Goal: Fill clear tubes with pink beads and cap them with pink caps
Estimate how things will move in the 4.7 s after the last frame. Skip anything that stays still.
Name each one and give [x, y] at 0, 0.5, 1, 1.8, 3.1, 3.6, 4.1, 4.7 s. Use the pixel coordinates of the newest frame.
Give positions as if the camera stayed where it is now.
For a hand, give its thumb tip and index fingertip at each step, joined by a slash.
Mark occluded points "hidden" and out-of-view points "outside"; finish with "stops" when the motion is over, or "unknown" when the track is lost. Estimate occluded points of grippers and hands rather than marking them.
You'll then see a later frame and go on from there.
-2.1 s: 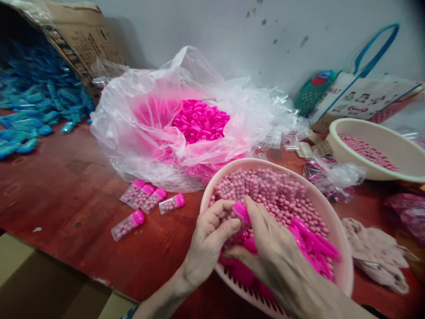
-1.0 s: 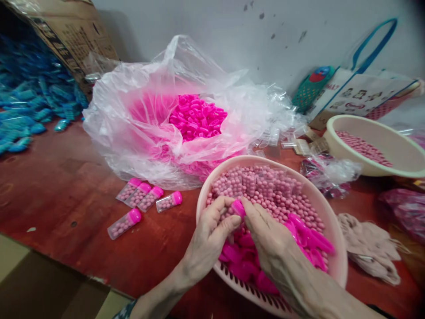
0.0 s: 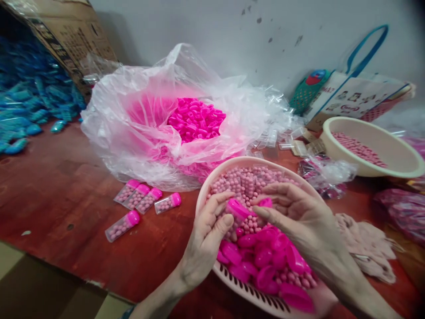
clear tube of pink beads: [231, 223] [230, 227] [233, 225] [194, 230] hidden hidden hidden hidden
pink cap: [238, 210] [232, 208] [231, 203] [201, 213] hidden hidden hidden hidden
clear tube of pink beads: hidden hidden hidden hidden hidden hidden [232, 201] [220, 203]
left hand: [230, 215]/[231, 195] [230, 216]/[231, 191] [226, 212]/[227, 190] [196, 220]/[191, 203] unknown
right hand: [253, 210]/[258, 195] [228, 243]/[227, 207] [223, 229]/[227, 203] unknown

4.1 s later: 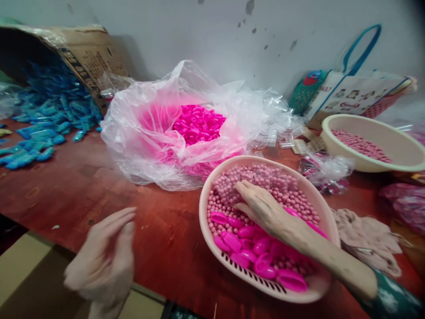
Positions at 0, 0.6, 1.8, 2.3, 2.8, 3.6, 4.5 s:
clear tube of pink beads: [232, 195] [220, 195] [233, 209] [233, 212] [229, 212] [227, 216] [228, 219]
pink cap: hidden hidden [239, 198] [240, 200] [235, 200] [230, 197] [228, 200]
left hand: [134, 229]/[132, 213] [226, 200]/[226, 189] [243, 210]/[242, 212] [243, 212]/[244, 214] [240, 209]/[243, 202] [229, 202]/[229, 187] [231, 205]/[234, 193]
right hand: [239, 203]/[237, 200] [234, 202]/[231, 205] [256, 211]/[244, 198] [263, 210]/[242, 201] [251, 213]/[236, 204] [229, 226]/[231, 198] [225, 218]/[233, 213]

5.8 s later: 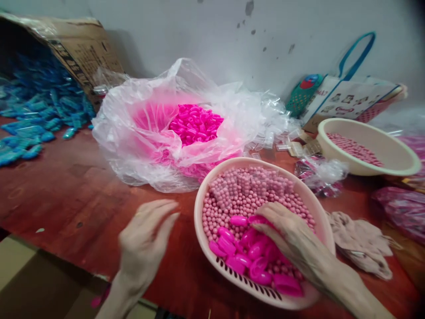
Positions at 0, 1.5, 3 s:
clear tube of pink beads: hidden [241, 215] [234, 225]
pink cap: hidden [263, 208] [237, 208]
left hand: [171, 216]/[177, 209] [253, 222]/[248, 212] [248, 218]/[241, 223]
right hand: [259, 223]/[256, 225] [264, 208]/[255, 201] [229, 231]/[242, 219]

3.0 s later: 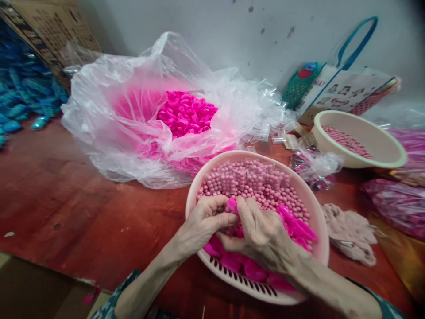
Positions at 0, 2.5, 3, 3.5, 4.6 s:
clear tube of pink beads: [229, 223] [215, 230] hidden hidden hidden
pink cap: [232, 206] [218, 206] hidden hidden hidden
clear tube of pink beads: hidden hidden [234, 180] [230, 192] [228, 211]
left hand: [244, 217]/[237, 222] [228, 209]/[226, 207] unknown
right hand: [224, 230]/[238, 216] [206, 244]/[223, 225] [255, 200]/[243, 180] [242, 189]/[242, 201] [261, 216]/[255, 203]

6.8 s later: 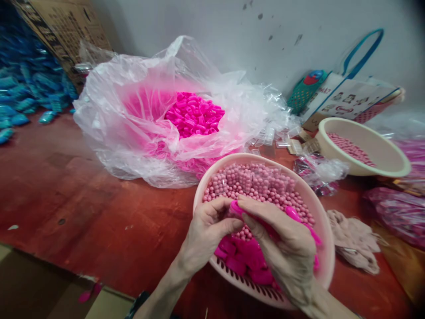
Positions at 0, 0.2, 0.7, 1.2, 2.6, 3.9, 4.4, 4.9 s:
pink cap: [236, 208] [240, 205] [237, 210] [235, 202] [234, 198] hidden hidden hidden
clear tube of pink beads: hidden hidden hidden hidden hidden [249, 179] [245, 186] [249, 214]
left hand: [246, 221]/[245, 213] [244, 217]/[244, 209] [241, 218]/[243, 217] [239, 209]/[239, 199] [233, 207]/[232, 180] unknown
right hand: [249, 222]/[240, 206] [255, 223]/[243, 197] [252, 230]/[249, 206] [244, 226]/[239, 198] [225, 223]/[229, 196] [265, 186]/[254, 184] [257, 189]/[257, 198] [264, 216]/[265, 216]

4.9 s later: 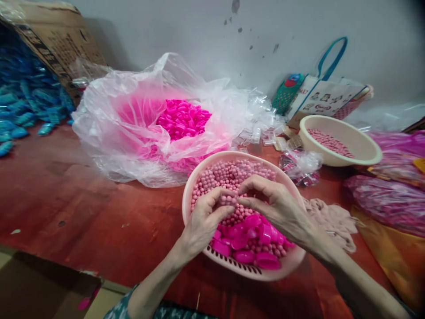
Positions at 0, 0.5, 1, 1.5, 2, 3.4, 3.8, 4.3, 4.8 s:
clear tube of pink beads: [228, 201] [219, 197] [226, 207] [223, 209] [224, 213] [219, 217] [219, 215] stops
pink cap: hidden [253, 196] [237, 198] [230, 199] [232, 204] [226, 199] [226, 198] [225, 198] [224, 196]
left hand: [234, 205]/[237, 195] [228, 199]/[227, 191] [234, 212]/[239, 200] [234, 213]/[239, 206] [233, 212]/[237, 205] [229, 203]/[231, 194] [228, 204]/[228, 193] [226, 202]/[226, 192] [225, 201]/[226, 189]
right hand: [240, 201]/[241, 201] [249, 205]/[248, 206] [243, 202]/[245, 195] [237, 200]/[240, 199] [245, 218]/[233, 210] [248, 220]/[226, 189] [246, 217]/[228, 191] [228, 227]/[225, 195] [231, 218]/[229, 194]

